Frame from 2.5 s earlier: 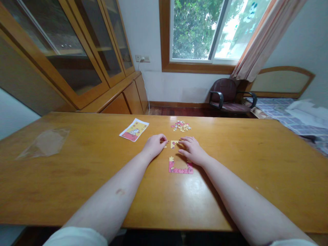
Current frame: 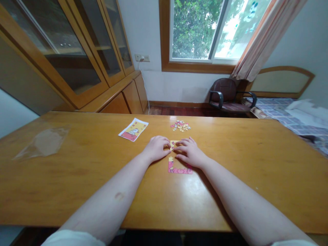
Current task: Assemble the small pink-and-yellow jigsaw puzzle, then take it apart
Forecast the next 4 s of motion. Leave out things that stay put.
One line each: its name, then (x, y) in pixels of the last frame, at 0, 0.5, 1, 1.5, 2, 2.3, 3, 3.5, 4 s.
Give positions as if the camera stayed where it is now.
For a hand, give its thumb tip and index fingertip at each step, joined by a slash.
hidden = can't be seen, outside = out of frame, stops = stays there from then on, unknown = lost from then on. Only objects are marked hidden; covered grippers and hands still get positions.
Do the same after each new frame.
yellow puzzle edge piece: hidden hidden (159, 140) (160, 141) (159, 141) (159, 141) (158, 141) (170, 145) (171, 152)
left hand: (170, 150)/(171, 149) (170, 150)/(170, 150) (158, 138)/(161, 138) (160, 141)/(160, 139) (155, 140)/(160, 140) (160, 141)/(160, 141) (158, 143)/(158, 141) (171, 149)/(171, 146) (168, 152)/(168, 149)

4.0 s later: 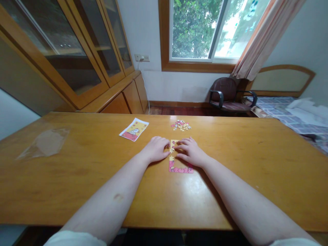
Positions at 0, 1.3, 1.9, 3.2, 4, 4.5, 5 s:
yellow puzzle edge piece: hidden hidden hidden (164, 144) (171, 154) stops
left hand: (169, 152)/(169, 149) (172, 153)/(172, 150) (172, 152)/(172, 151) (164, 144)/(162, 145) (171, 154)/(172, 153) (170, 153)/(172, 153) (172, 151)/(172, 152)
right hand: (177, 156)/(175, 150) (176, 159)/(174, 154) (176, 160)/(174, 154) (177, 157)/(174, 152) (176, 158)/(174, 154) (176, 160)/(174, 156) (176, 161)/(174, 157)

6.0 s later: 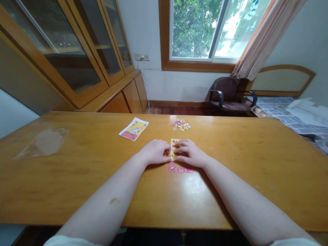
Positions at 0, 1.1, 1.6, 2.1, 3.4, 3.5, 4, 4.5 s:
left hand: (171, 159)/(168, 155) (172, 166)/(171, 157) (173, 165)/(171, 158) (172, 166)/(171, 158) (172, 154)/(174, 146) (172, 155)/(174, 146) (172, 157)/(173, 147) (170, 148)/(169, 141)
right hand: (176, 159)/(174, 155) (176, 160)/(175, 157) (176, 160)/(175, 157) (176, 160)/(174, 157) (192, 141)/(187, 141) (190, 143)/(186, 141) (187, 148)/(184, 143) (185, 149)/(182, 143)

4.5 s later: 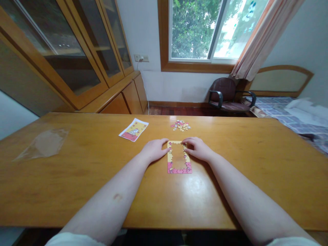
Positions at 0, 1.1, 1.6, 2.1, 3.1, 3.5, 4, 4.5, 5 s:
left hand: (171, 148)/(169, 141) (167, 131)/(166, 134) (173, 133)/(175, 131) (178, 135)/(178, 132) (174, 132)/(174, 130) (174, 132)/(174, 131) (174, 132)/(174, 131) (174, 132)/(175, 131) (177, 135)/(178, 133)
right hand: (185, 150)/(182, 144) (194, 129)/(193, 127) (195, 129)/(191, 131) (183, 132)/(180, 129) (187, 129)/(187, 130) (187, 129)/(187, 129) (189, 129)/(188, 129) (191, 130)/(187, 132) (183, 134)/(184, 125)

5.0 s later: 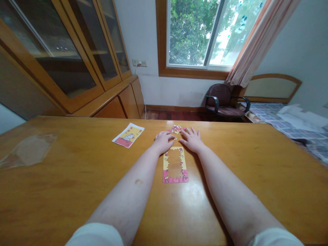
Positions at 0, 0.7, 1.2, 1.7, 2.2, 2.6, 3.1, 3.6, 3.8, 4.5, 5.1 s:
left hand: (174, 141)/(175, 138) (171, 138)/(171, 136) (169, 138)/(170, 134) (169, 138)/(169, 133) (171, 139)/(172, 133) (164, 136)/(168, 135) (165, 137)/(168, 137) (167, 137)/(169, 134) stops
right hand: (179, 140)/(181, 130) (178, 140)/(179, 133) (185, 135)/(186, 131) (180, 138)/(183, 131) (176, 143)/(175, 136) (177, 142)/(175, 137) (184, 134)/(183, 135) (182, 137)/(187, 129) (183, 134)/(188, 127) (176, 137)/(177, 133) (184, 131)/(182, 131)

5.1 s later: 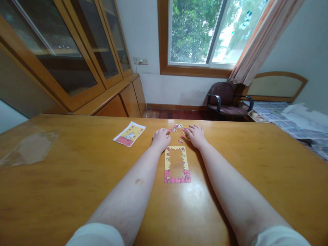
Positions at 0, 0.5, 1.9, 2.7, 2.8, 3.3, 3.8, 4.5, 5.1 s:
right hand: (186, 130)/(184, 130) (182, 133)/(181, 131) (177, 134)/(177, 131) (175, 131)/(178, 122) (174, 132)/(174, 125) (181, 133)/(180, 128) (180, 134)/(177, 132) (187, 128)/(184, 133) (180, 134)/(180, 128)

